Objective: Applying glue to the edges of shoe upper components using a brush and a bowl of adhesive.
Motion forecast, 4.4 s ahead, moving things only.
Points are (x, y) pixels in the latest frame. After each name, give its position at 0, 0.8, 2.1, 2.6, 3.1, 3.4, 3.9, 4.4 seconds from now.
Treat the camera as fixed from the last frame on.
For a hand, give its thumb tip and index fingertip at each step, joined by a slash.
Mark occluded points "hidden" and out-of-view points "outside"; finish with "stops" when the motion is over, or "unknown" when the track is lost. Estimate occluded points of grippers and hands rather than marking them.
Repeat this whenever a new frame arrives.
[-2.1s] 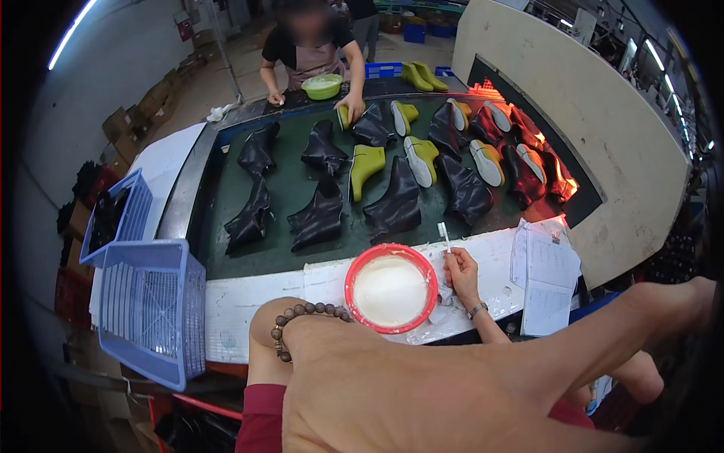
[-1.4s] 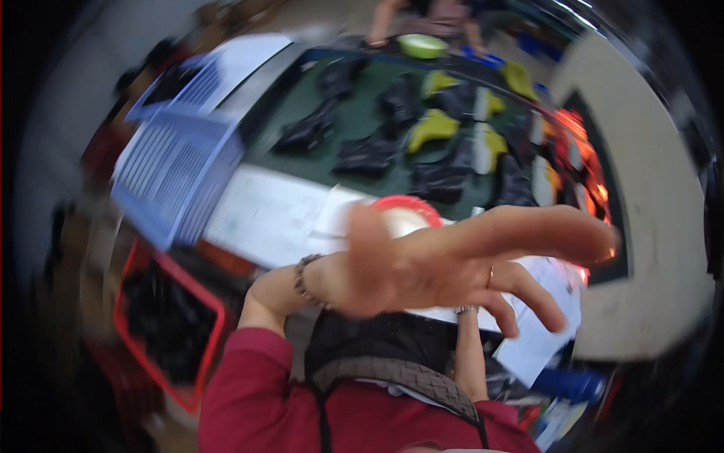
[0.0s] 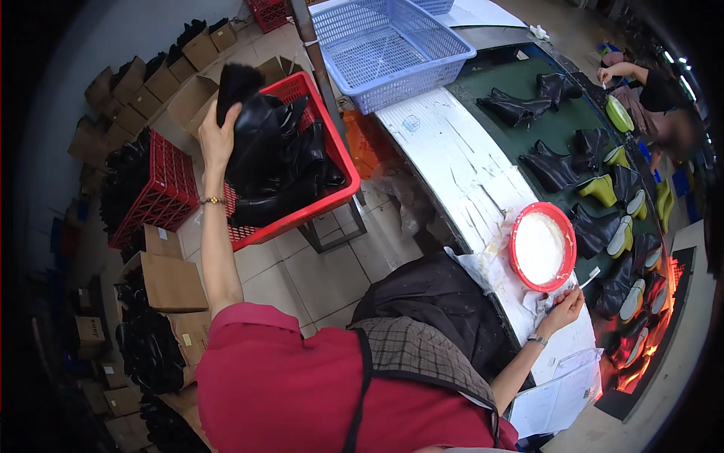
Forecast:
white and purple toothbrush: (586, 282) (580, 257) (563, 260) (551, 267) (558, 272) (558, 255) (587, 241) (549, 263)
black boot upper: (241, 100) (494, 280) (509, 236) (492, 173) (474, 161) (510, 179) (541, 216) (561, 182)
left hand: (233, 111)/(222, 107) (511, 253)/(505, 258) (514, 241)/(511, 235) (503, 178)/(500, 151) (436, 183)/(469, 148) (454, 188)/(498, 164) (493, 223)/(529, 196) (519, 192)/(549, 163)
right hand: (577, 286)/(572, 283) (545, 257)/(548, 256) (564, 272)/(571, 264) (557, 273)/(559, 271) (560, 281)/(563, 278) (562, 270)/(565, 265) (585, 257)/(592, 250) (551, 280)/(561, 270)

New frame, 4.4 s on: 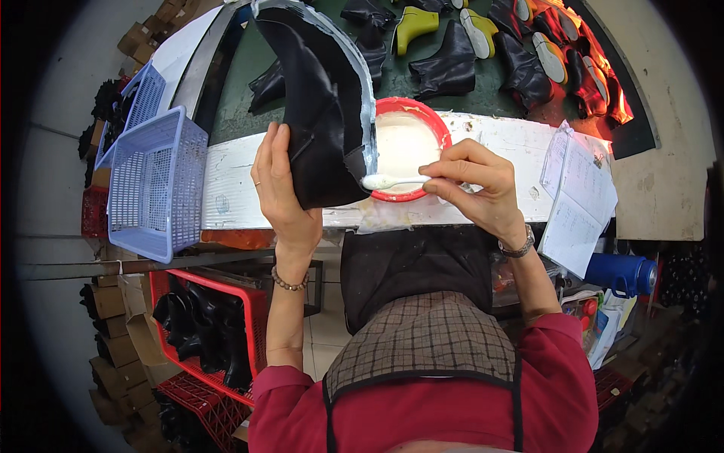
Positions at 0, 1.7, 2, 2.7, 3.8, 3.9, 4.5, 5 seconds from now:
white and purple toothbrush: (407, 180) (412, 146) (406, 152) (434, 152) (394, 145) (383, 149) (477, 120) (478, 127)
black boot upper: (322, 111) (335, 203) (331, 197) (310, 187) (368, 214) (379, 218) (244, 128) (237, 100)
left hand: (309, 168)/(283, 128) (288, 232)/(293, 203) (282, 227)/(282, 189) (270, 226)/(272, 200) (310, 244)/(324, 208) (319, 247)/(332, 220) (235, 170)/(233, 153) (237, 128)/(237, 104)
right hand: (430, 186)/(427, 170) (432, 146)/(429, 128) (430, 155)/(430, 139) (446, 149)/(454, 147) (424, 140)/(416, 127) (412, 142)/(404, 129) (475, 126)/(470, 122) (482, 146)/(478, 147)

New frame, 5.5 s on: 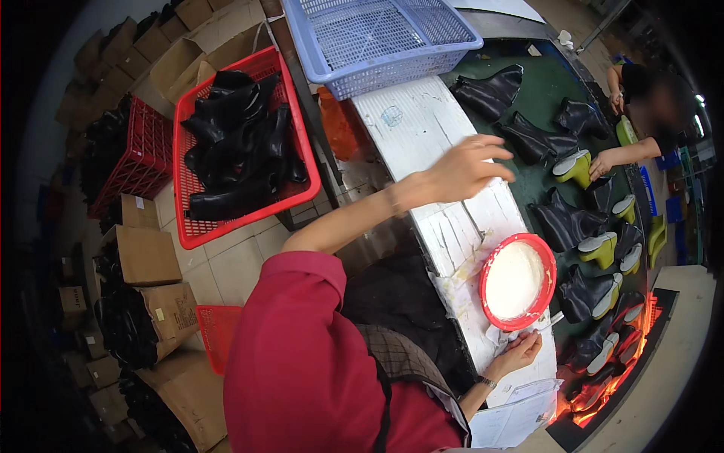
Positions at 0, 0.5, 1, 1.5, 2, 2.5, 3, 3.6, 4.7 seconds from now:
white and purple toothbrush: (545, 325) (544, 323) (546, 325) (545, 324) (545, 320) (545, 321) (546, 321) (545, 324) (535, 307)
black boot upper: (232, 200) (232, 200) (232, 200) (232, 200) (232, 200) (222, 202) (250, 196) (366, 172) (517, 342)
black boot upper: (267, 147) (267, 147) (278, 149) (224, 122) (216, 103) (242, 143) stops
left hand: (483, 170)/(504, 173) (211, 115)/(210, 92) (294, 138)/(275, 117) (186, 109)/(181, 81) (172, 116)/(168, 103) (240, 209)/(236, 170) (257, 194)/(257, 165) (335, 106)/(346, 97) (478, 280)/(477, 266)
right hand: (537, 332)/(532, 332) (537, 331)/(533, 329) (536, 331)/(534, 329) (535, 331)/(533, 328) (535, 330)/(533, 326) (536, 329)/(535, 326) (536, 329)/(534, 325) (533, 334)/(531, 329) (539, 322)/(548, 315)

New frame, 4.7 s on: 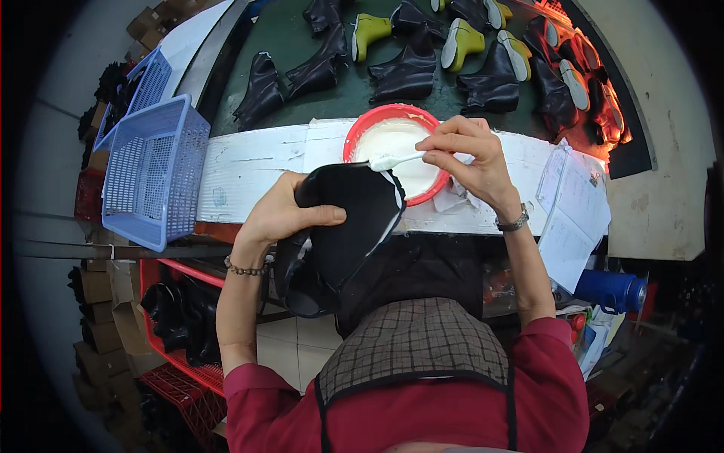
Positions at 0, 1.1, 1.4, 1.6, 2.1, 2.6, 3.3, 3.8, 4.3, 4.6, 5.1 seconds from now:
white and purple toothbrush: (409, 157) (445, 166) (446, 162) (410, 177) (433, 141) (411, 206) (428, 148) (421, 163) (385, 162) (400, 162) (443, 165)
black boot upper: (345, 232) (307, 173) (298, 167) (317, 152) (353, 145) (349, 117) (309, 192) (319, 194) (386, 231) (359, 218) (304, 172)
left hand: (338, 211)/(333, 203) (315, 221)/(284, 161) (286, 212)/(275, 164) (298, 215)/(286, 160) (344, 213)/(291, 161) (340, 167)/(295, 140) (268, 218)/(269, 208) (279, 222)/(278, 205) (331, 243)/(347, 212) (307, 239)/(316, 207) (275, 209)/(274, 196)
right hand: (432, 158)/(428, 145) (455, 169)/(459, 164) (455, 170)/(459, 165) (426, 180)/(429, 172) (447, 153)/(449, 138) (429, 215)/(427, 198) (441, 153)/(440, 141) (439, 167)/(435, 154) (408, 163)/(402, 149) (417, 166)/(412, 153) (449, 171)/(445, 163)

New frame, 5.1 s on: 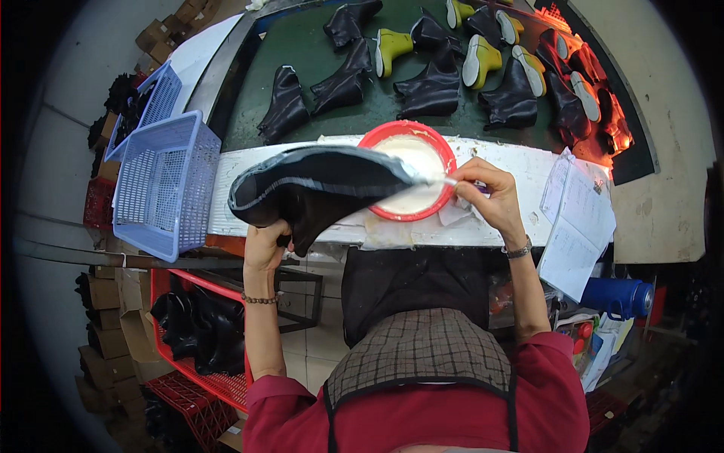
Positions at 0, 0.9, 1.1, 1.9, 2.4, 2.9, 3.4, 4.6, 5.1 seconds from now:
white and purple toothbrush: (450, 181) (482, 165) (483, 163) (481, 158) (477, 152) (483, 139) (489, 139) (440, 200) (442, 202)
black boot upper: (285, 106) (285, 106) (285, 106) (294, 108) (271, 98) (286, 99) stops
black boot upper: (317, 190) (278, 33) (302, 34) stops
black boot upper: (215, 328) (215, 328) (215, 328) (215, 328) (215, 328) (215, 328) (207, 311) (291, 183) (288, 177)
left hand: (287, 225)/(286, 212) (270, 46)/(275, 56) (273, 52)/(262, 61) (298, 94)/(303, 74) (287, 117)/(279, 80) (294, 189)/(282, 174) (206, 307)/(187, 303) (297, 214)/(279, 194) (313, 177)/(267, 143)
right hand: (456, 187)/(452, 179) (485, 175)/(481, 174) (485, 175)/(483, 173) (483, 172)/(480, 169) (480, 166)/(477, 164) (483, 158)/(480, 155) (491, 156)/(487, 154) (453, 202)/(455, 197) (453, 205)/(455, 198)

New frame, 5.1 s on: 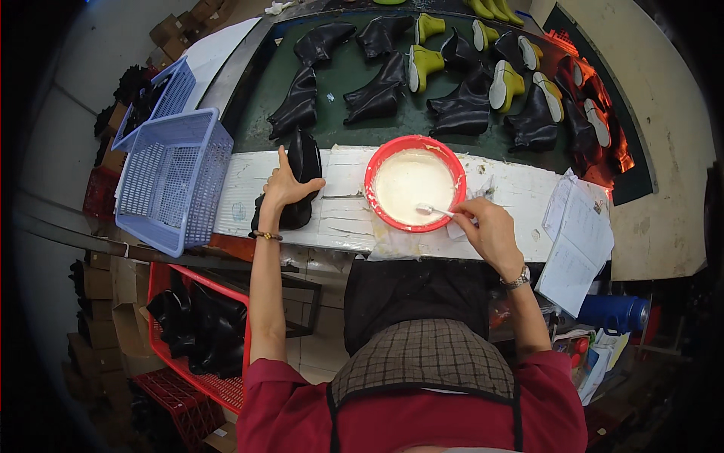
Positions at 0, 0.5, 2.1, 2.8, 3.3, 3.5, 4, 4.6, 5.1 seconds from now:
white and purple toothbrush: (448, 214) (450, 184) (452, 197) (444, 147) (443, 180) (432, 200) (440, 193) (415, 168) (419, 170)
black boot upper: (297, 181) (334, 202) (321, 184) (379, 193) (384, 153) (379, 140) (359, 137) (337, 213) (373, 226)
left hand: (322, 183)/(279, 146) (330, 191)/(323, 187) (326, 234)/(297, 172) (350, 240)/(334, 194) (367, 210)/(336, 166) (366, 195)/(335, 153) (329, 184)/(325, 152) (292, 247)/(298, 227) (318, 260)/(335, 230)
right hand: (458, 216)/(461, 211) (462, 193)/(461, 185) (463, 199)/(466, 195) (453, 161)/(453, 151) (456, 196)/(456, 181) (450, 207)/(451, 190) (451, 207)/(449, 198) (440, 177)/(436, 165) (444, 173)/(438, 163)

